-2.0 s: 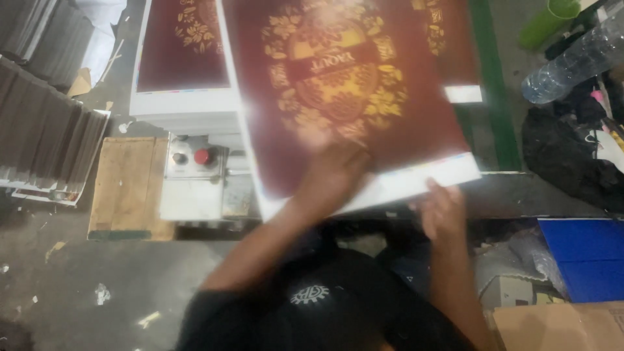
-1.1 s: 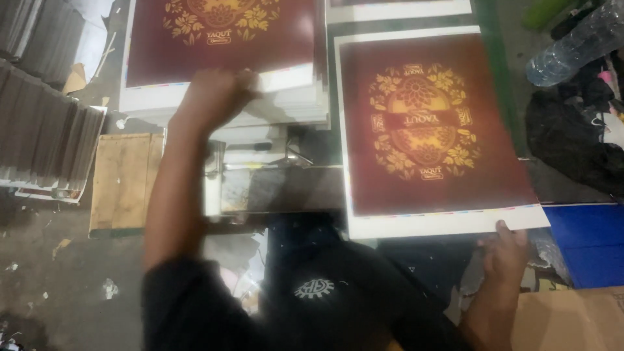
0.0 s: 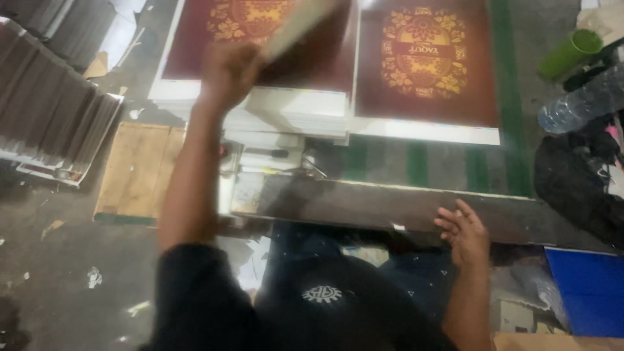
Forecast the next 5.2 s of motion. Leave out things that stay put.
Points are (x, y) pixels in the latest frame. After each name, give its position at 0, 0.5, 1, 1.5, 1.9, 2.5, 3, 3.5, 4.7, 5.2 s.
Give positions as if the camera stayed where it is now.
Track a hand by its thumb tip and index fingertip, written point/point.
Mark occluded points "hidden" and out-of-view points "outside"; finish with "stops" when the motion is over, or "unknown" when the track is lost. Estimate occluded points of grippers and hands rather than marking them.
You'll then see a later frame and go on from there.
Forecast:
maroon and gold printed sheet: (255, 12) (339, 48) (429, 97) (433, 110) (428, 74) outside outside outside hidden hidden
maroon and gold printed sheet: (307, 63) (307, 63) (307, 63) (274, 19) (276, 8) (351, 52) (425, 117) (429, 117) outside outside
maroon and gold printed sheet: hidden hidden hidden hidden hidden (220, 2) (220, 2) (268, 10) (376, 80) (437, 136)
maroon and gold printed sheet: hidden hidden hidden hidden hidden hidden hidden hidden (230, 15) (270, 6)
left hand: (264, 62)/(266, 61) (390, 197)/(385, 185) (308, 126)/(283, 86) (279, 107)/(278, 112) (283, 114)/(283, 109) (392, 185)/(390, 161) (303, 112)/(298, 84) (286, 69)/(284, 77) (329, 129)/(328, 116) (295, 101)/(290, 83)
right hand: (458, 212)/(457, 200) (412, 180)/(405, 178) (482, 226)/(488, 217) (478, 209)/(481, 203) (472, 165)/(472, 162) (437, 177)/(438, 163) (500, 230)/(499, 222) (490, 216)/(497, 204) (467, 201)/(471, 188) (502, 247)/(500, 242)

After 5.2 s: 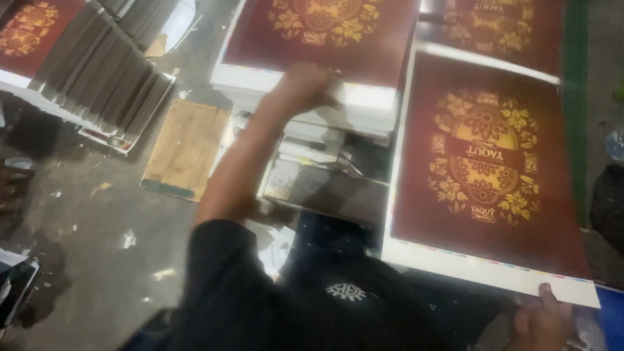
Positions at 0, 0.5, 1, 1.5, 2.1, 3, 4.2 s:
maroon and gold printed sheet: (484, 156) (480, 139) (489, 92) (489, 92) (489, 92) hidden hidden
maroon and gold printed sheet: (324, 10) (343, 27) (355, 42) (414, 74) (476, 148) (471, 113) (553, 72)
maroon and gold printed sheet: hidden hidden (309, 5) (309, 5) (309, 5) (372, 26) (474, 119)
left hand: (336, 105)/(333, 87) (343, 107)/(341, 105) (363, 153)/(364, 144) (416, 200)/(418, 185) (340, 115)/(337, 93) (343, 130)/(347, 124) (341, 111)/(336, 81)
right hand: (543, 284)/(541, 277) (522, 254)/(526, 250) (501, 221)/(507, 213) (475, 221)/(478, 208) (542, 284)/(542, 269) (523, 219)/(533, 209) (527, 261)/(533, 249)

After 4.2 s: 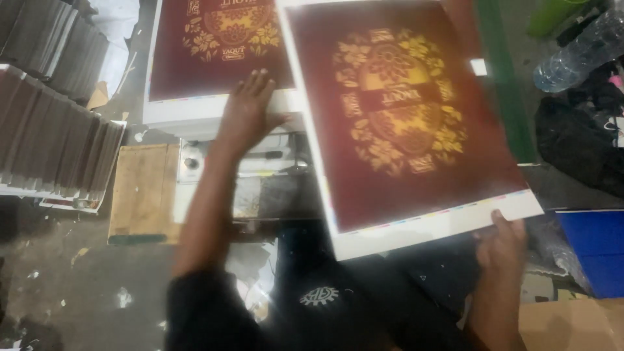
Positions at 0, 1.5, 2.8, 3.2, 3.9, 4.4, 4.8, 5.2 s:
maroon and gold printed sheet: (398, 96) (415, 33) (415, 33) hidden hidden hidden hidden hidden
maroon and gold printed sheet: (234, 12) (268, 46) (435, 121) (419, 94) (425, 18) (425, 18) hidden hidden
maroon and gold printed sheet: hidden (160, 41) (242, 24) (242, 18) (226, 1) (309, 63) (403, 81) (438, 113)
maroon and gold printed sheet: hidden hidden hidden hidden (294, 42) (294, 42) (294, 42) (250, 19)
left hand: (285, 113)/(272, 85) (333, 166)/(332, 158) (270, 89)/(267, 88) (266, 93)/(269, 94) (245, 59)/(246, 63) (395, 201)/(393, 181) (297, 123)/(277, 99) (295, 130)/(278, 104)
right hand: (495, 210)/(498, 197) (440, 180)/(442, 169) (515, 230)/(519, 222) (499, 182)/(506, 170) (465, 189)/(467, 177) (407, 173)/(399, 169) (489, 197)/(493, 186) (515, 214)/(519, 206)

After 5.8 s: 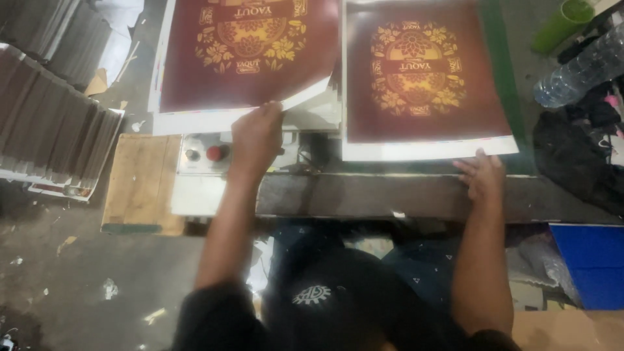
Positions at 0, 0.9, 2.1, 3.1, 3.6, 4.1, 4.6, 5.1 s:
maroon and gold printed sheet: (415, 66) (479, 42) hidden hidden hidden hidden hidden hidden
maroon and gold printed sheet: (252, 16) (377, 70) (422, 71) (471, 38) (471, 38) hidden hidden hidden
maroon and gold printed sheet: hidden (232, 9) (268, 25) (401, 95) (431, 120) (417, 94) (417, 56) (417, 56)
maroon and gold printed sheet: hidden hidden (165, 43) (165, 43) (249, 13) (261, 23) (270, 46) (337, 83)
left hand: (278, 117)/(278, 116) (304, 129)/(299, 118) (301, 132)/(300, 127) (288, 108)/(280, 78) (271, 90)/(267, 91) (288, 123)/(287, 127) (324, 161)/(326, 154) (367, 194)/(367, 176)
right hand: (479, 150)/(477, 148) (466, 190)/(470, 176) (480, 168)/(484, 162) (492, 211)/(495, 201) (501, 224)/(503, 219) (478, 185)/(481, 176) (452, 174)/(455, 165) (434, 192)/(429, 183)

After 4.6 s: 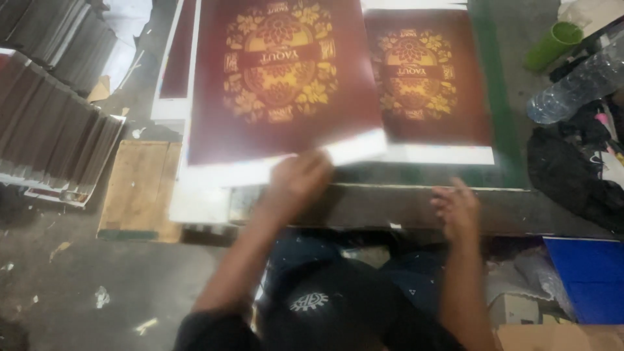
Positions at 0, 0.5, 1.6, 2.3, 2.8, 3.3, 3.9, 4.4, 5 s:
maroon and gold printed sheet: (279, 57) (340, 94) (412, 125) (396, 70) (396, 70) (396, 70) hidden hidden hidden
maroon and gold printed sheet: (177, 49) (177, 49) (233, 35) (232, 52) (286, 112) (398, 123) (415, 111) (423, 17) (423, 17)
maroon and gold printed sheet: hidden hidden hidden outside outside outside outside outside (325, 67)
left hand: (325, 169)/(327, 162) (366, 203)/(367, 185) (274, 98)/(271, 102) (299, 149)/(298, 148) (326, 204)/(327, 184) (285, 104)/(262, 70) (263, 84)/(266, 83) (263, 76)/(263, 86) (346, 182)/(341, 169)
right hand: (450, 188)/(454, 179) (432, 204)/(427, 195) (490, 212)/(497, 205) (411, 201)/(412, 189) (412, 216)/(409, 209) (483, 250)/(488, 239) (474, 206)/(480, 198) (449, 178)/(463, 173) (397, 188)/(394, 179)

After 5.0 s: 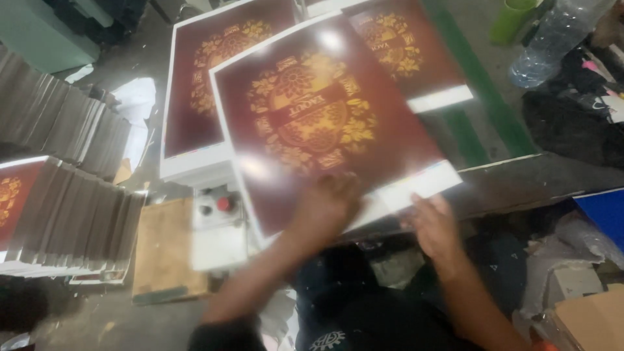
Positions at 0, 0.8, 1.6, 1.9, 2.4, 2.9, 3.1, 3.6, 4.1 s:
maroon and gold printed sheet: (310, 109) (415, 139) (349, 43) (349, 43) (349, 43) (349, 43) (349, 43) hidden hidden
maroon and gold printed sheet: (219, 57) (232, 67) (257, 100) (286, 112) (361, 116) (415, 144) (406, 139) (391, 108) (377, 77)
left hand: (362, 203)/(353, 192) (263, 147)/(258, 141) (311, 191)/(309, 186) (372, 219)/(368, 212) (294, 165)/(287, 155) (285, 171)/(262, 148) (282, 168)/(264, 152) (278, 174)/(262, 141) (250, 151)/(251, 145)
right hand: (414, 196)/(409, 188) (522, 230)/(520, 223) (470, 175)/(464, 174) (396, 213)/(389, 203) (483, 203)/(481, 193) (522, 228)/(526, 217) (508, 221)/(512, 211) (477, 183)/(483, 173) (469, 206)/(468, 194)

